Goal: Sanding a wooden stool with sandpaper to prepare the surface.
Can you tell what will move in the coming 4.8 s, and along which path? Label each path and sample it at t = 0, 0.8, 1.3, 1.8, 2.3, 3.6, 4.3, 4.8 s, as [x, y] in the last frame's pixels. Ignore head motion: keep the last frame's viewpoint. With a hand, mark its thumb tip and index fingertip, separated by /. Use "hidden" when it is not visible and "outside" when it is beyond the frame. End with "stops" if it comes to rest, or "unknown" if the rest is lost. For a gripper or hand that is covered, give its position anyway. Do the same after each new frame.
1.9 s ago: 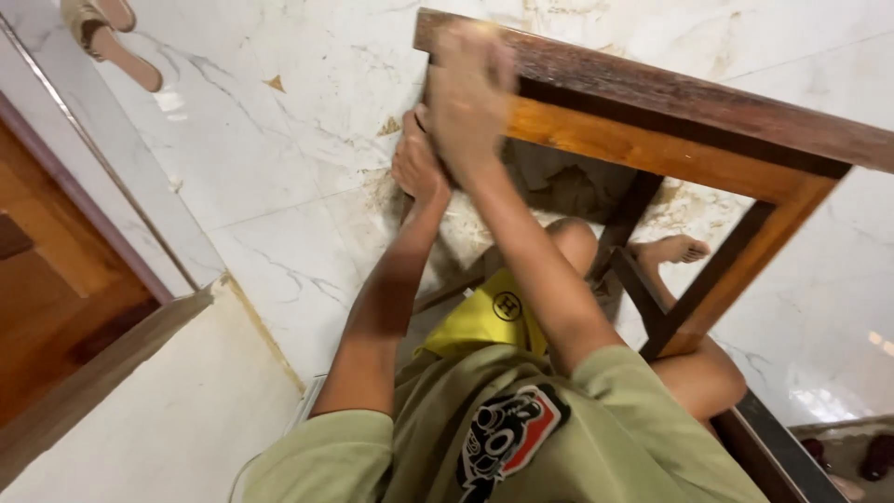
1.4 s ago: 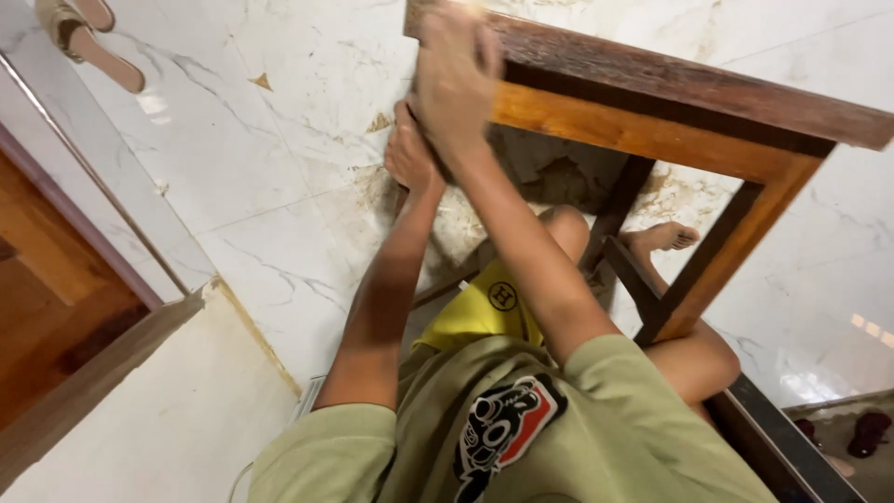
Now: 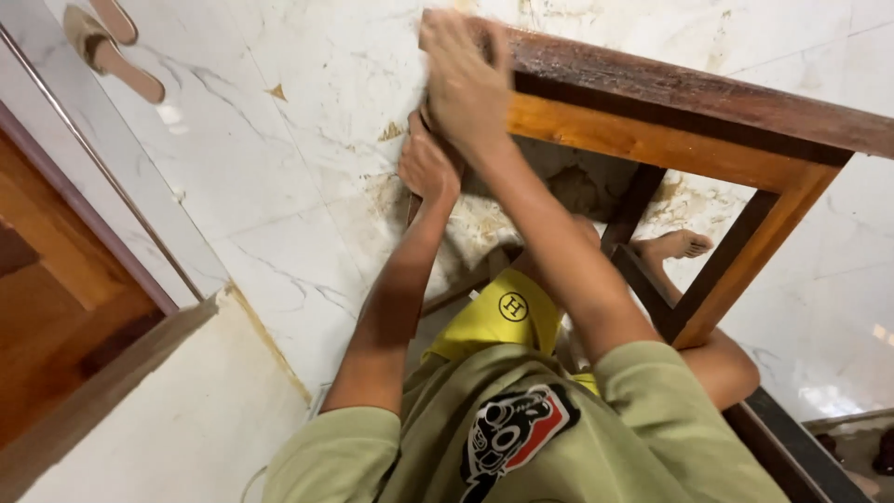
wooden stool: [636, 142] [633, 138] [633, 139] [628, 139] [615, 134] [621, 133] [610, 134] [634, 141]
piece of sandpaper: [454, 21] [495, 29] [584, 49] [653, 81] [687, 78] hidden hidden hidden
left hand: [422, 125]/[416, 114] [422, 110]/[423, 118] [424, 108]/[423, 114] [425, 111]/[428, 120] [424, 107]/[423, 114] [428, 107]/[433, 120] stops
right hand: [432, 51]/[427, 20] [483, 55]/[468, 28] [547, 71]/[550, 38] [606, 100]/[614, 70] [640, 97]/[651, 70] [677, 94]/[664, 100] [658, 96]/[643, 90] [597, 86]/[578, 99]

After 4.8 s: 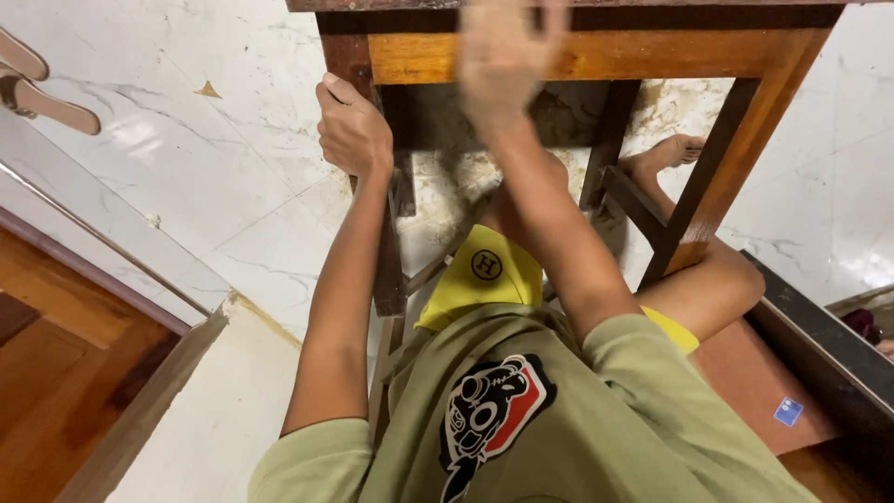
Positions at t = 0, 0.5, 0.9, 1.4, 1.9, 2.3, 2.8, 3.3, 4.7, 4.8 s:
wooden stool: [573, 63] [546, 70] [537, 70] [538, 57] [555, 57] [552, 67] [552, 63] [572, 65] [547, 62] [563, 61]
left hand: [328, 82]/[345, 92] [327, 87]/[335, 92] [324, 90]/[336, 94] [323, 78]/[332, 82] [325, 80]/[332, 82] [325, 84]/[327, 82] [329, 81]/[338, 85] stops
right hand: [498, 10]/[484, 32] outside [642, 6]/outside [366, 20]/outside [445, 9]/outside [434, 18]/outside [509, 19]/outside [506, 5]/outside outside/[464, 11] outside

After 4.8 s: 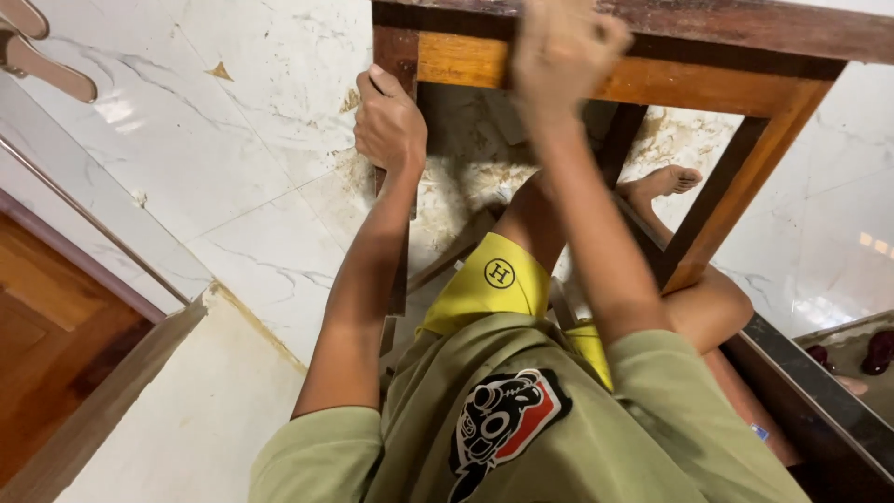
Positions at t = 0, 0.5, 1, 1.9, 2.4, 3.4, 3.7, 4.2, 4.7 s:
wooden stool: [601, 84] [595, 85] [585, 91] [578, 87] [577, 86] [606, 85] [604, 84] [599, 85] [593, 91]
piece of sandpaper: hidden hidden hidden hidden hidden [677, 36] [696, 23] [689, 30] [689, 17]
left hand: [373, 74]/[376, 79] [375, 74]/[379, 81] [374, 77]/[376, 81] [377, 77]/[381, 84] [376, 76]/[376, 83] [360, 71]/[377, 95] [360, 73]/[375, 95] [364, 78]/[376, 99] [359, 82]/[375, 105]
right hand: [539, 5]/[525, 9] [482, 20]/[473, 6] [563, 34]/[555, 26] [620, 52]/[619, 41] [637, 57]/[615, 59] [694, 10]/[707, 2] outside [704, 6]/outside [683, 9]/[682, 9]

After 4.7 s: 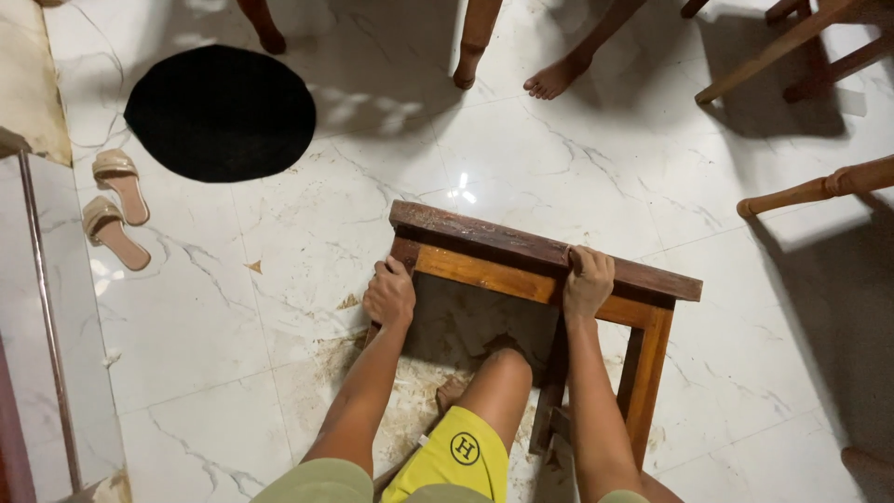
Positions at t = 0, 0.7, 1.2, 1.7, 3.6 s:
wooden stool: [528, 286] [518, 287] stops
piece of sandpaper: [576, 257] [570, 256] [573, 259] [590, 277] [528, 241]
left hand: [386, 262]/[391, 279] [385, 261]/[386, 280] [385, 262]/[387, 282] [381, 261]/[383, 277] [353, 295]/[368, 300]
right hand: [572, 253]/[571, 253] [564, 263]/[572, 251] [576, 254]/[575, 252] [594, 270]/[595, 267] [512, 248]/[509, 244]

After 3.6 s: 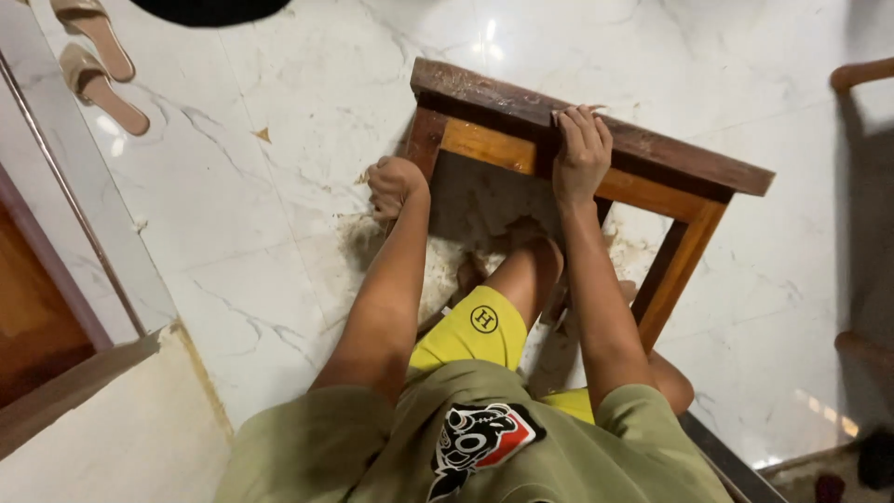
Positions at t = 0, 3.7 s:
left hand: [375, 170]/[392, 176] [393, 130]/[397, 142]

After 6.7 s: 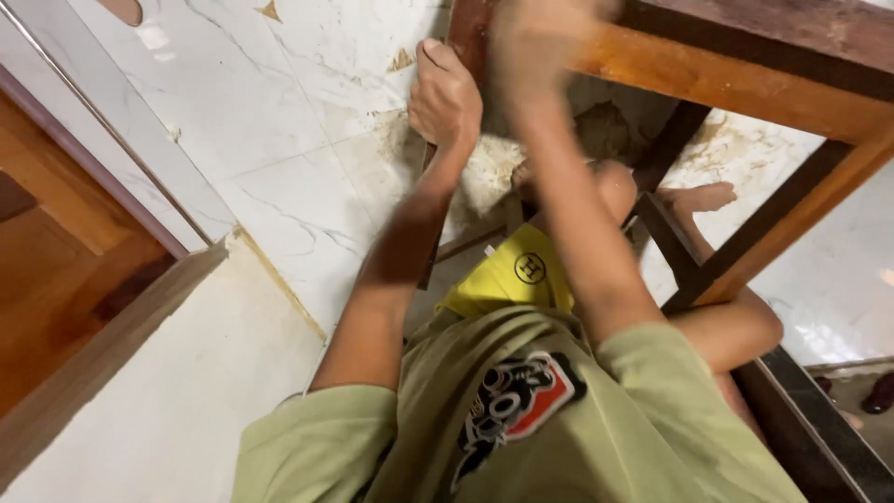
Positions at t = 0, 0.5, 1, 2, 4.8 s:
right hand: outside/[520, 24] outside/[506, 23] [558, 0]/outside outside/[526, 33] outside

